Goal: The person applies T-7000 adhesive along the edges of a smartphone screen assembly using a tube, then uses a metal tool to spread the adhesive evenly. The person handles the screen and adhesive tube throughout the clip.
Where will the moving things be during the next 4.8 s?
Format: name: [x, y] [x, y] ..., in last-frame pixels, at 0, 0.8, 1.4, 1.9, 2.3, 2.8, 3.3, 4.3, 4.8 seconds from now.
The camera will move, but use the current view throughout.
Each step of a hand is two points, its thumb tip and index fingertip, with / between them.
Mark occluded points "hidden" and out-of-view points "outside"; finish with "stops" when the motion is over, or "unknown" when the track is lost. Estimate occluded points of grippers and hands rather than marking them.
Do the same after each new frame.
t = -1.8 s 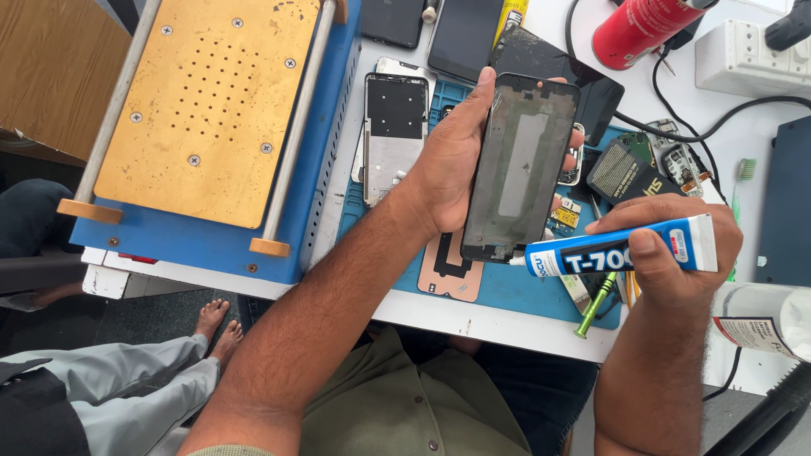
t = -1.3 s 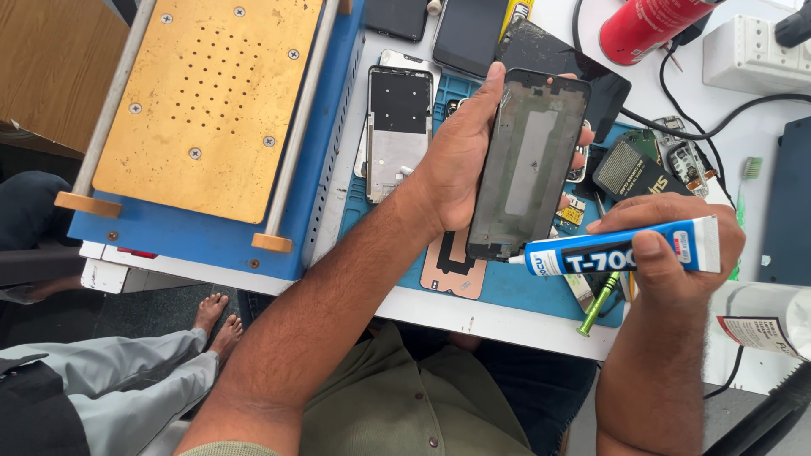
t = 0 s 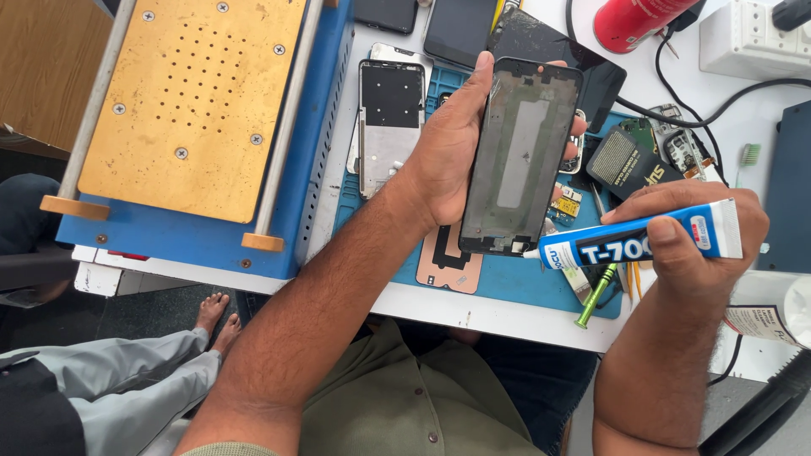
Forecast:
black phone screen assembly: [521, 155] [522, 156] [518, 159] [513, 157] [511, 157] [504, 151] [478, 119] [567, 122] [589, 172]
blue T-7000 adhesive tube: [637, 241] [623, 244] [629, 241] [632, 233] [638, 232] [669, 215] [668, 85] [737, 89] [707, 98]
left hand: [478, 63]/[560, 73] [478, 62]/[565, 81] [479, 67]/[560, 91] [477, 67]/[556, 92] [472, 65]/[555, 88] [452, 55]/[548, 83] [390, 48]/[491, 31] [463, 81]/[538, 68] [511, 137]/[580, 106]
right hand: [652, 218]/[634, 209] [638, 224]/[617, 208] [642, 220]/[617, 207] [645, 212]/[620, 205] [654, 210]/[631, 201] [725, 185]/[674, 199] [728, 125]/[648, 86] [775, 137]/[721, 75] [755, 134]/[692, 70]

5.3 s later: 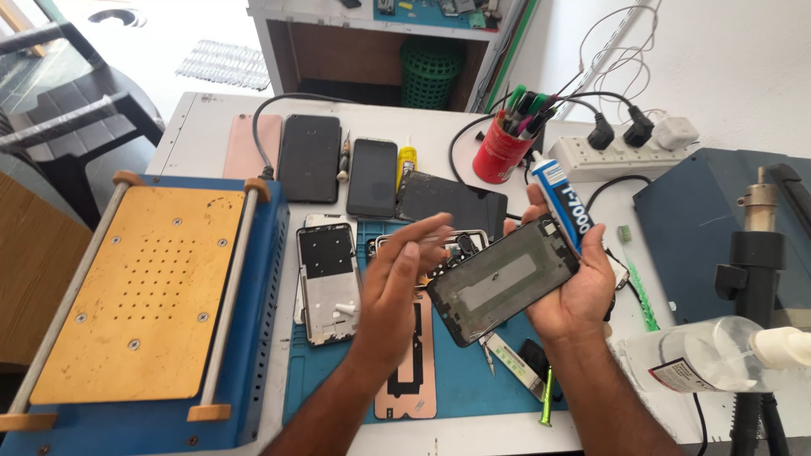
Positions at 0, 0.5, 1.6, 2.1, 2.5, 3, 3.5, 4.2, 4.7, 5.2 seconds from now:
black phone screen assembly: [503, 279] [507, 272] [517, 270] [527, 264] [523, 263] [533, 257] [527, 259] [518, 266] [513, 273] [500, 308]
blue T-7000 adhesive tube: [564, 205] [570, 198] [581, 199] [587, 193] [582, 192] [588, 186] [586, 191] [580, 196] [568, 196] [529, 203]
left hand: [408, 253]/[441, 228] outside [342, 351]/[322, 326] [348, 421]/[331, 378] outside outside outside outside outside [420, 261]/[456, 284]
right hand: [607, 223]/[549, 190] [610, 218]/[552, 184] [618, 218]/[564, 185] [628, 216]/[576, 180] [622, 213]/[569, 184] [619, 213]/[573, 190] [624, 212]/[572, 185] [619, 214]/[568, 181] [611, 215]/[556, 184] [583, 213]/[514, 192]

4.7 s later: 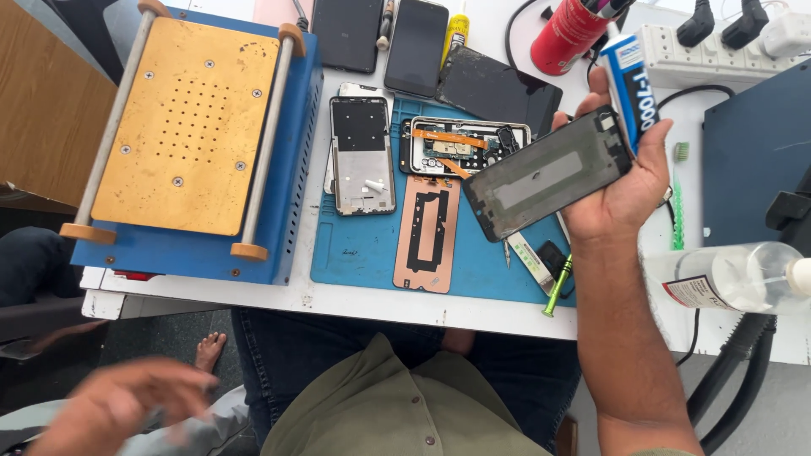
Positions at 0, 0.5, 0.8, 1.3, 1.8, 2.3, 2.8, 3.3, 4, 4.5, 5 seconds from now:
black phone screen assembly: [547, 174] [527, 205] [522, 212] [508, 185] [509, 178] [513, 180] [512, 181] [512, 180] [506, 173] [501, 169] [496, 163]
blue T-7000 adhesive tube: [632, 92] [586, 95] [592, 96] [662, 137] [555, 185] [550, 184] [551, 185] [545, 182] [535, 182] [532, 185] [528, 188]
left hand: [152, 375]/[215, 370] [455, 143]/[486, 176] [485, 138]/[547, 188] [456, 127]/[545, 144] [463, 125]/[534, 149] [468, 130]/[535, 151] [469, 133]/[534, 154] [467, 132]/[531, 154] [459, 127]/[523, 154] [453, 122]/[519, 146] [448, 117]/[530, 131]
right hand: [675, 120]/[623, 76] [645, 112]/[572, 79] [645, 117]/[577, 84] [706, 179]/[672, 119] [568, 219]/[567, 160] [559, 217]/[563, 160] [562, 217]/[563, 161] [557, 211]/[558, 159] [544, 207]/[545, 157] [540, 206]/[540, 160] [535, 210]/[534, 164]

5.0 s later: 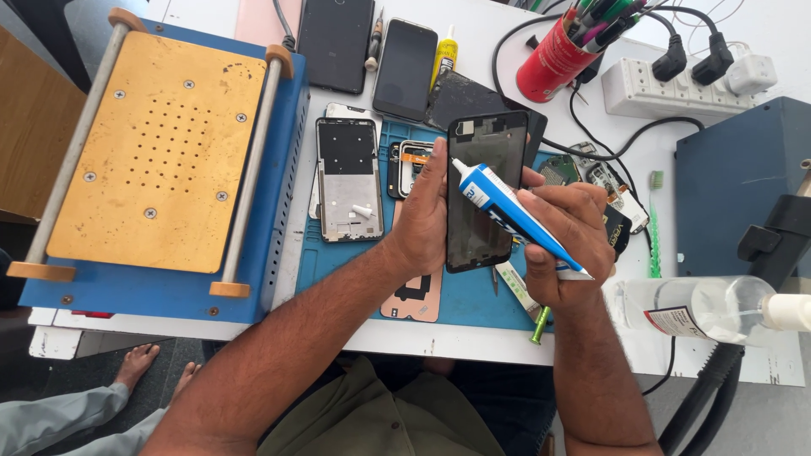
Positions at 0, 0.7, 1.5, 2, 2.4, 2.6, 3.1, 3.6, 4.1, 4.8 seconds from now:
black phone screen assembly: [485, 191] [483, 182] [478, 174] [474, 167] [474, 163] [472, 161] [468, 152] [466, 147] stops
blue T-7000 adhesive tube: [518, 219] [517, 223] [514, 233] [515, 237] [517, 240] [515, 240] [515, 245] [517, 249] [522, 254] [528, 260]
left hand: [438, 144]/[518, 160] [433, 134]/[514, 142] [423, 128]/[504, 130] [418, 123]/[500, 121] [418, 120]/[502, 114] [416, 119]/[498, 116] [409, 116]/[491, 108] stops
right hand: [526, 243]/[524, 195] [524, 244]/[524, 198] [522, 250]/[518, 207] [521, 252]/[517, 208] [524, 255]/[519, 211] [523, 258]/[519, 214] [525, 261]/[517, 219] [526, 264]/[518, 222] [530, 269]/[521, 225] [530, 274]/[524, 230]

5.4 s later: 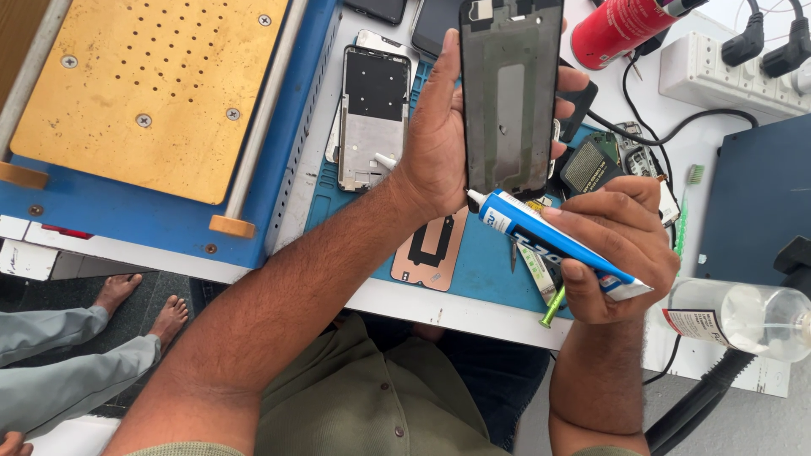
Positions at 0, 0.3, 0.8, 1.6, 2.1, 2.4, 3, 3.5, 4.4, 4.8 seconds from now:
black phone screen assembly: [509, 99] [507, 99] [514, 101] [520, 103] [525, 103] [525, 105] [527, 105] [514, 109] [497, 170] [496, 168]
blue T-7000 adhesive tube: [558, 243] [677, 231] [713, 168] [589, 255] [591, 255] [589, 255] [590, 256] [578, 280] [551, 344] [550, 343]
left hand: [448, 47]/[546, 50] [444, 46]/[544, 48] [445, 51]/[546, 58] [449, 54]/[553, 59] [455, 57]/[555, 62] [459, 60]/[555, 63] [460, 51]/[561, 56] [436, 70]/[553, 81] [408, 131]/[535, 135] [409, 129]/[534, 124]
right hand: [561, 258]/[556, 208] [748, 246]/[681, 210] [765, 171]/[705, 171] [631, 286]/[600, 220] [629, 283]/[601, 220] [627, 283]/[600, 222] [630, 286]/[603, 224] [612, 320]/[589, 245] [593, 374]/[568, 314] [588, 372]/[565, 316]

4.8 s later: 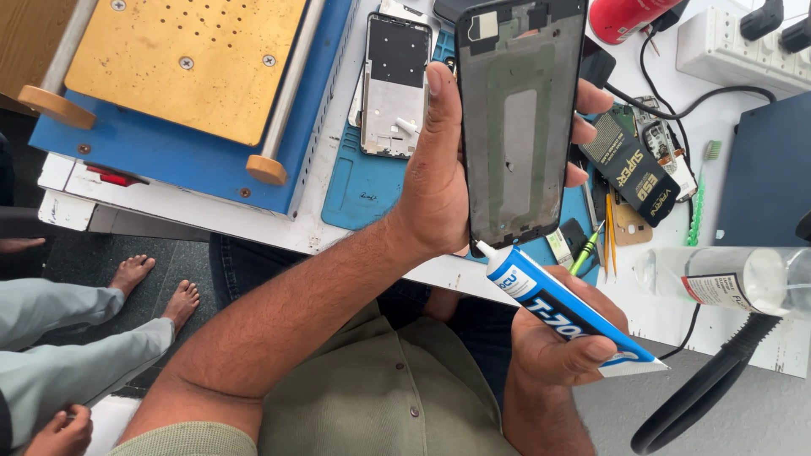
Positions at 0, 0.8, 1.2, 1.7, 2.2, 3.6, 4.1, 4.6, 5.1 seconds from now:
black phone screen assembly: [520, 124] [519, 131] [532, 141] [523, 139] [528, 139] [502, 140] [363, 253] [389, 271] [390, 280]
blue T-7000 adhesive tube: [565, 310] [571, 327] [573, 335] [573, 334] [574, 335] [582, 332] [593, 255] [590, 250] [575, 242]
left hand: [436, 82]/[557, 82] [435, 97]/[563, 92] [446, 119]/[572, 109] [440, 110]/[569, 104] [442, 116]/[569, 99] [374, 110]/[516, 105] [297, 172]/[423, 184] [346, 201]/[435, 215] [346, 211]/[439, 226]
right hand: [604, 336]/[581, 285] [603, 355]/[578, 296] [605, 361]/[579, 303] [606, 359]/[578, 301] [606, 362]/[579, 303] [618, 356]/[590, 304] [638, 275]/[589, 245] [601, 284]/[596, 242] [601, 272]/[591, 231]

